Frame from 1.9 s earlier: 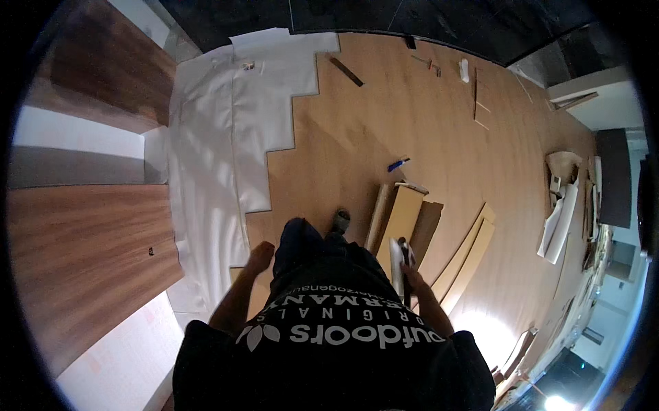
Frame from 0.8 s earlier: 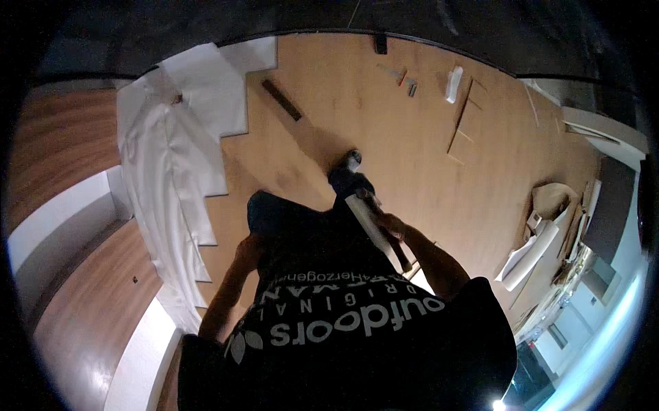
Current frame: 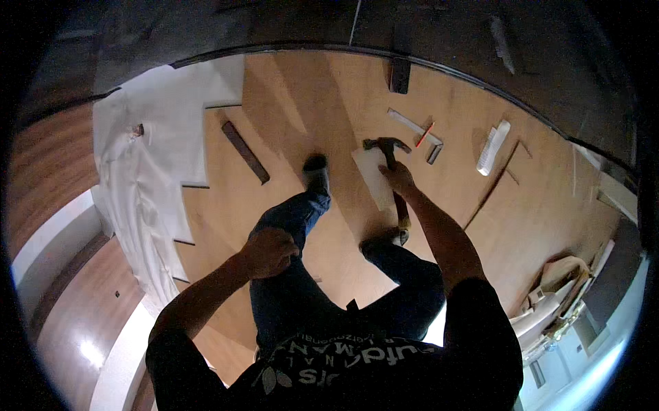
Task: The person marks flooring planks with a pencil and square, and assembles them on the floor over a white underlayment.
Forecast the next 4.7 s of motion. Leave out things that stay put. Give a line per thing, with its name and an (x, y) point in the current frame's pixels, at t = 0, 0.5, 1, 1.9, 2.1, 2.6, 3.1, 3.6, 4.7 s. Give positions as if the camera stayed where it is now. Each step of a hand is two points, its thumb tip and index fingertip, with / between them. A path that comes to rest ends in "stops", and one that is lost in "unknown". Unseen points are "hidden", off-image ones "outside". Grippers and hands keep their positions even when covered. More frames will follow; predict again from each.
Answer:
claw hammer with wooden handle: (395, 183) (360, 132) (341, 132) stops
white tapping block: (373, 177) (346, 131) (345, 138) stops
short flooring plank: (509, 195) (509, 195) (474, 181) (459, 178) (464, 179) (501, 180) (339, 137) (253, 104) (248, 76)
longer flooring plank: (508, 185) (508, 185) (484, 182) (467, 178) (472, 179) (501, 175) (290, 154) (177, 225) (203, 240)
left hand: (288, 256)/(294, 252) (311, 259)/(308, 255) (327, 219)/(314, 218) (353, 212)/(352, 207) (345, 230)/(347, 224) (269, 284)/(267, 278) (270, 236)/(280, 201) (147, 252)/(159, 246) (242, 143)/(225, 140)
right hand: (378, 166)/(387, 168) (361, 130)/(370, 126) (487, 193)/(497, 199) (455, 197)/(458, 193) (470, 197)/(465, 194) (500, 220)/(505, 216) (382, 188)/(382, 168) (268, 119)/(270, 106) (246, 88)/(262, 82)

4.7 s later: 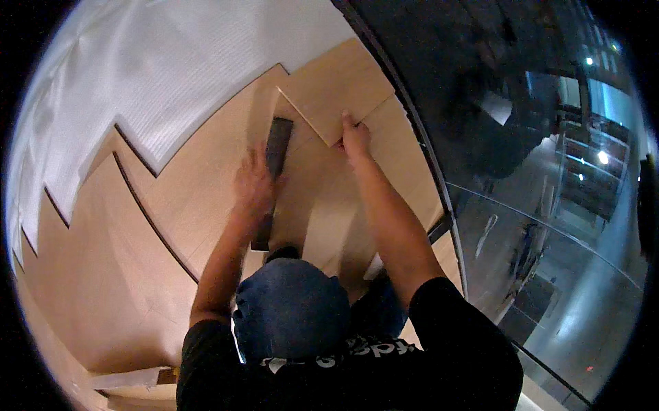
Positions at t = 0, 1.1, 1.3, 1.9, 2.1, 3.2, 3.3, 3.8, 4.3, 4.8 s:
short flooring plank: (335, 90) (305, 79) (285, 84) (303, 80) stops
red pencil: (399, 276) (399, 276) (403, 281) (383, 186) (343, 109) (265, 48) (265, 48) (268, 48) stops
dark metal pull bar: (271, 183) (198, 208) stops
left hand: (276, 173)/(259, 143) (266, 125)/(258, 98) (242, 116)/(234, 95) (261, 124)/(243, 97) (262, 124)/(244, 97) (266, 124)/(254, 99) stops
right hand: (343, 112)/(352, 121) (414, 279)/(415, 286) (405, 267)/(403, 272) (375, 190)/(381, 175) (338, 116)/(338, 100) (250, 66)/(252, 66) (252, 66)/(253, 66) (253, 65)/(254, 65) stops

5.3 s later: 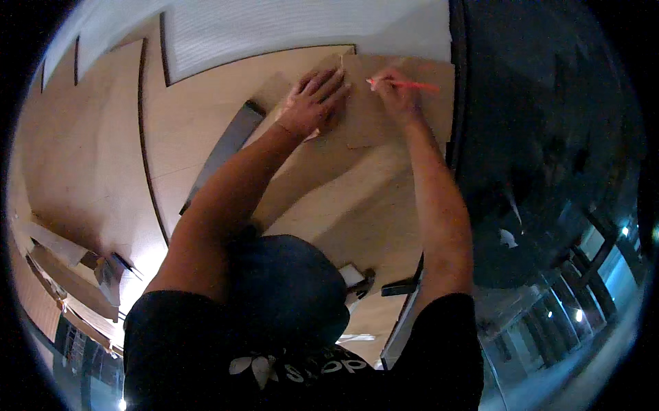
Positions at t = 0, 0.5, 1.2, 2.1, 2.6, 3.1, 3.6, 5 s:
longer flooring plank: (111, 134) (111, 134) (136, 143) (302, 33) (304, 38) (296, 34) stops
red pencil: (403, 84) (367, 175) (328, 265) (319, 215) (320, 218) (327, 212) stops
left hand: (334, 113)/(349, 86) (337, 113)/(347, 86) (132, 150)/(121, 144) outside outside (168, 84)/(161, 66) (169, 76)/(166, 57) (172, 75)/(169, 56)
right hand: (378, 81)/(376, 81) (332, 289)/(343, 281) (318, 261)/(338, 251) (311, 209)/(333, 201) (310, 212)/(332, 202) (312, 205)/(334, 197) stops

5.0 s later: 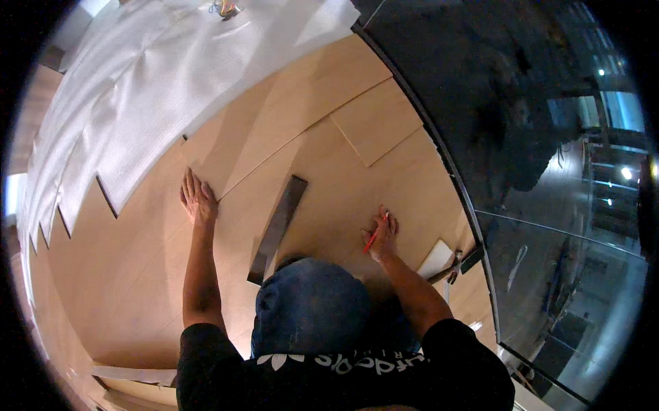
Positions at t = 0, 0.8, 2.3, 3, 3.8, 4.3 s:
longer flooring plank: (280, 113) (280, 113) (280, 113) (280, 113) (263, 106) (245, 132)
red pencil: (376, 232) (241, 133) (205, 118) (206, 119) (442, 304) hidden
left hand: (203, 184)/(193, 172) (208, 184)/(196, 171) (207, 185)/(195, 171) (209, 185)/(197, 170) (221, 102)/(214, 96) (182, 128)/(187, 129)
right hand: (365, 233)/(376, 217) (222, 146)/(223, 143) (193, 132)/(194, 131) (195, 138)/(195, 132) (446, 293)/(445, 289) (439, 295)/(445, 293)

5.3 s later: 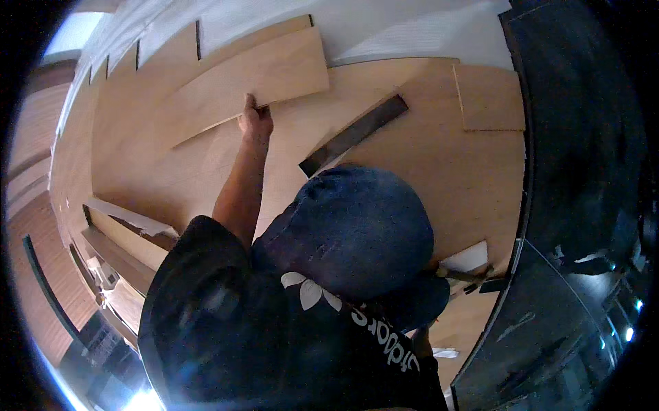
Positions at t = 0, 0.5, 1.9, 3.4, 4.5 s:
longer flooring plank: (252, 82) (270, 94) stops
red pencil: hidden hidden (385, 116) (378, 106) (353, 105)
left hand: (240, 99)/(243, 98) (295, 118)/(299, 129) (321, 132)/(322, 115) (327, 115)/(332, 84) (326, 119)/(334, 85)
right hand: (434, 316)/(439, 317) (433, 325)/(437, 326) (373, 105)/(377, 92) (367, 99)/(370, 100) (348, 108)/(346, 102)

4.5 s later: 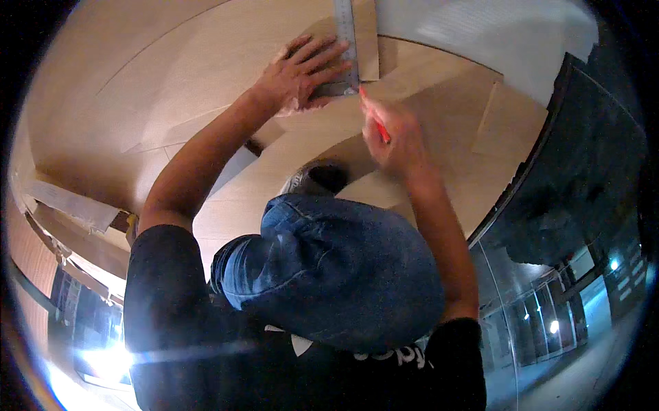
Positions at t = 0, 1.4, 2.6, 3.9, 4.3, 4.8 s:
short flooring plank: (512, 120) (519, 117) (267, 36) stops
red pencil: (375, 115) (509, 178) (423, 153) (394, 117) (394, 111) (402, 80)
metal try square: (348, 57) (334, 42) (417, 101) (330, 38) stops
left hand: (324, 101)/(351, 63) (482, 85)/(502, 58) (297, 119)/(294, 111) (311, 85)/(310, 51) (309, 85)/(334, 42) (311, 86)/(333, 46)
right hand: (368, 117)/(365, 104) (519, 163)/(517, 162) (406, 142)/(405, 141) (379, 111)/(371, 109) (410, 106)/(397, 101) (405, 88)/(403, 77)

